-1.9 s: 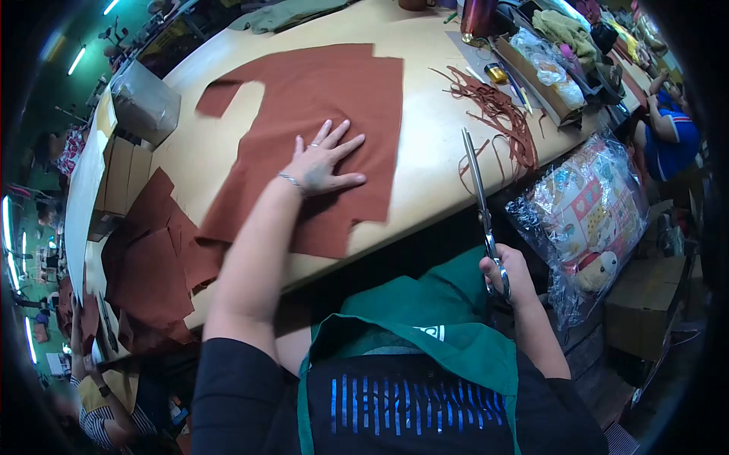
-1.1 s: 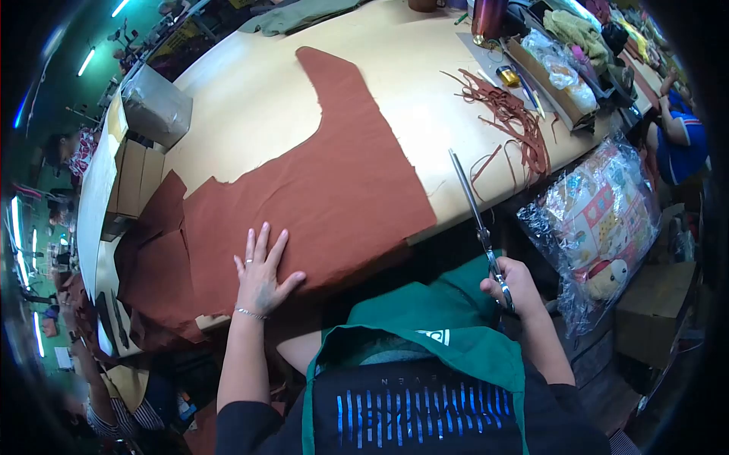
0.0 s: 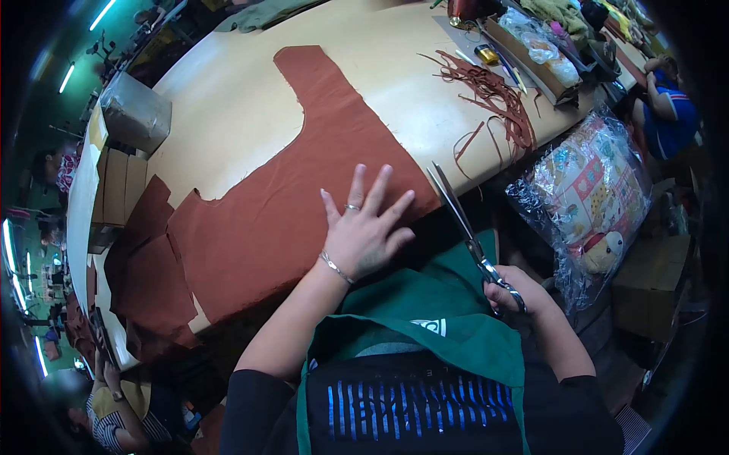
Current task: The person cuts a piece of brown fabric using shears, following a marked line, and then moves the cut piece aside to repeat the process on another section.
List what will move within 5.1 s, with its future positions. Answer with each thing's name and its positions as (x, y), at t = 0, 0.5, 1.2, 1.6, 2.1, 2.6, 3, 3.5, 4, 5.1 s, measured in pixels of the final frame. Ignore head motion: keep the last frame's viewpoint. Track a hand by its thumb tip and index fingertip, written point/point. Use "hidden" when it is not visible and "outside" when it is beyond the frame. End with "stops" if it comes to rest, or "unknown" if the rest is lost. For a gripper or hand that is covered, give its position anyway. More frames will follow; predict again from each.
large metal shears: (474, 247) (471, 245) (464, 236) (464, 237) (465, 237) (459, 225) (462, 223) (458, 215) (457, 216) (463, 189)
brown fabric panel with curved cutout: (308, 205) (321, 217) hidden hidden (335, 226) (338, 228) (339, 229) (344, 232) (342, 234) (339, 239)
left hand: (407, 232)/(406, 193) (414, 246)/(423, 211) unknown
right hand: (487, 291)/(493, 294) (479, 288)/(486, 292) (468, 266)/(478, 284) (467, 269)/(478, 286) (473, 266)/(476, 286) (460, 253)/(464, 271) (471, 244)/(473, 269) (454, 234)/(465, 256) (449, 237)/(466, 259) (481, 204)/(472, 241)

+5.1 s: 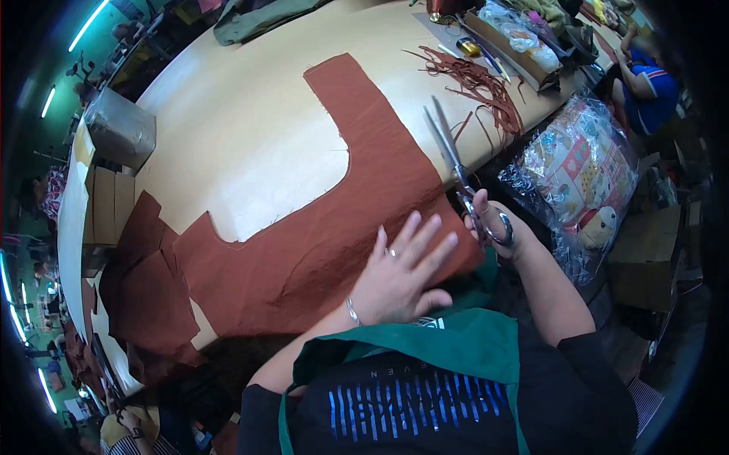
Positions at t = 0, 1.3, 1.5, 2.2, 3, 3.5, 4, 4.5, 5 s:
large metal shears: (461, 176) (467, 222) (457, 213) (440, 190) (428, 166) (425, 162) (415, 153) (410, 140) (418, 153)
brown fabric panel with curved cutout: (344, 235) (372, 237) (376, 236) (390, 211) (397, 198) (397, 200) (395, 201) stops
left hand: (449, 299)/(449, 238) (414, 251)/(423, 207) (423, 259)/(431, 213) (417, 267)/(431, 222) (415, 277)/(432, 231) (412, 281)/(432, 236) unknown
right hand: (481, 189)/(473, 227) (476, 257)/(484, 271) (468, 241)/(476, 261) (445, 216)/(454, 243) (434, 181)/(455, 215) (428, 172)/(451, 211) (414, 166)/(446, 202) (410, 152)/(443, 187) (429, 167)/(453, 202)

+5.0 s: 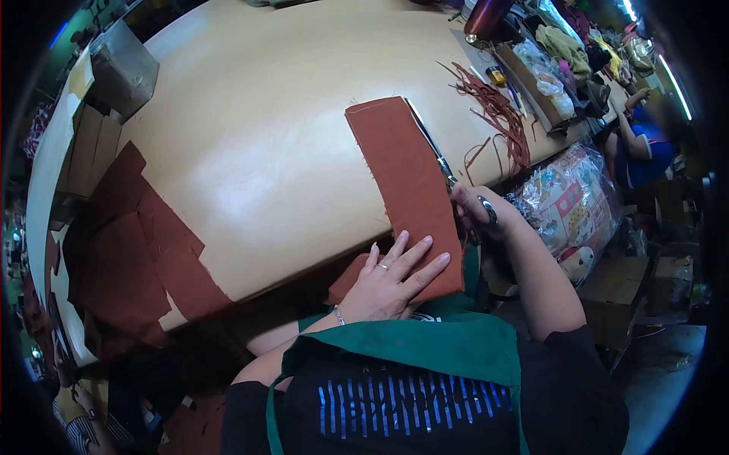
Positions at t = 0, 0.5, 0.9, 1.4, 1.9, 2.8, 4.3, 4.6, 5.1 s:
large metal shears: (444, 166) (440, 164) (445, 171) (439, 164) (439, 164) (354, 118) (389, 199) (409, 178) (507, 195)
brown fabric panel with curved cutout: (415, 210) (414, 212) (413, 213) (415, 216) (415, 217) (412, 224) (278, 124) (238, 145) (237, 162)
right hand: (456, 183)/(463, 218) (448, 179)/(460, 216) (457, 188)/(467, 223) (449, 180)/(461, 217) (443, 182)/(462, 216) (389, 126)/(393, 115) (418, 225)/(414, 206) (443, 204)/(439, 185) (511, 210)/(500, 226)

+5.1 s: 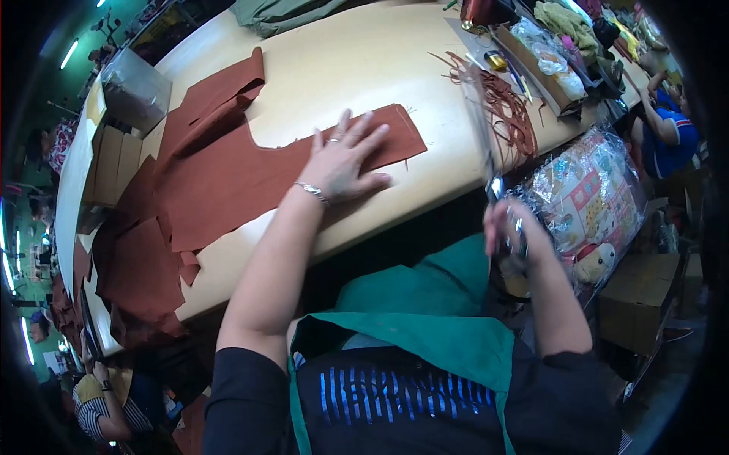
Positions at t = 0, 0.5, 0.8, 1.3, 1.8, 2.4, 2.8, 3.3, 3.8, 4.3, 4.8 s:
large metal shears: (494, 185) (457, 221) (455, 212) (458, 217) (451, 196) (444, 185) (456, 180) (471, 199) (493, 197) (476, 237) (449, 217)
brown fabric panel with curved cutout: (228, 171) (241, 174) (241, 172) (240, 173) (239, 175) (238, 178) (235, 181) (278, 124) (274, 119) (279, 97) (276, 105)
left hand: (386, 181)/(382, 130) (409, 187)/(407, 153) (407, 187)/(398, 144) (403, 186)/(406, 166) (400, 191)/(408, 175) (398, 193)/(409, 177) (396, 189)/(398, 166) (335, 123)/(310, 90) (219, 123)/(199, 122) (279, 89)/(267, 72) (268, 103)/(259, 89)
right hand: (497, 202)/(490, 221) (467, 262)/(469, 278) (461, 252)/(466, 267) (456, 254)/(470, 272) (457, 228)/(467, 252) (449, 213)/(462, 240) (450, 212)/(460, 234) (466, 249)/(476, 247) (499, 202)/(488, 228) (466, 286)/(486, 282) (471, 243)/(464, 264)

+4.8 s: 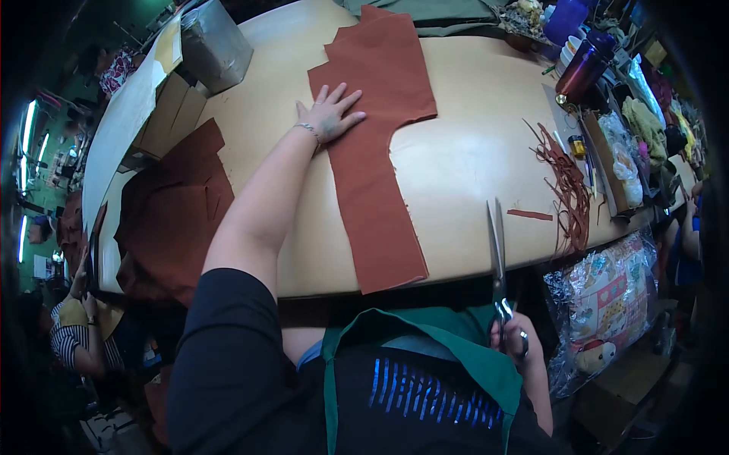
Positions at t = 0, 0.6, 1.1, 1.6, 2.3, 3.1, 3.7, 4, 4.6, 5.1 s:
large metal shears: (500, 291) (487, 329) (470, 337) (466, 335) (469, 339) (471, 329) (472, 333) (473, 330) (473, 320) (478, 311)
brown fabric panel with curved cutout: (367, 119) (356, 144) (374, 160) (377, 168) (380, 173) (387, 181) (390, 185) (392, 182) (391, 181) (385, 155)
left hand: (360, 116)/(352, 96) (400, 294)/(412, 257) (408, 289)/(427, 269) (409, 292)/(429, 275) (415, 293)/(434, 278) (422, 307)/(447, 294) (426, 308)/(451, 295) (427, 309)/(451, 295) (429, 310)/(454, 296) (401, 298)/(426, 255)
right hand: (512, 321)/(497, 333) (488, 369)/(493, 364) (471, 376)/(476, 374) (468, 374)/(471, 371) (466, 377)/(476, 376) (476, 366)/(477, 367) (469, 371)/(478, 371) (474, 369)/(478, 370) (468, 354)/(479, 360) (486, 342)/(487, 354)

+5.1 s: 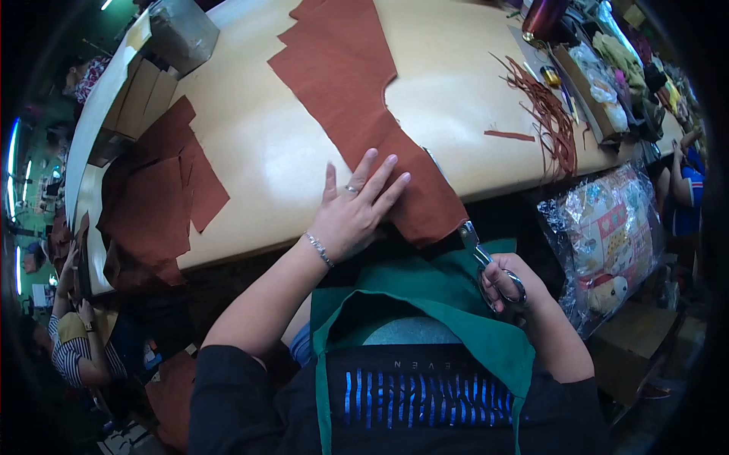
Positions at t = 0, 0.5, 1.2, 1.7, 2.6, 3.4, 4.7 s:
large metal shears: (469, 235) (488, 251) (478, 237) (467, 226) (464, 217) (485, 238) (398, 231)
brown fabric panel with curved cutout: (344, 82) (352, 84) (358, 99) (360, 112) (363, 114) (374, 113) (260, 177)
left hand: (382, 233)/(401, 178) (397, 228)/(429, 197) (409, 242)/(438, 214) (434, 269)/(453, 230) (445, 285)/(462, 240) (424, 275)/(452, 204) (367, 241)/(353, 211)
right hand: (484, 268)/(488, 287) (510, 288)/(509, 299) (503, 276)/(502, 287) (479, 265)/(489, 273) (481, 243)/(480, 263) (473, 252)/(476, 273) (410, 267)/(434, 278)

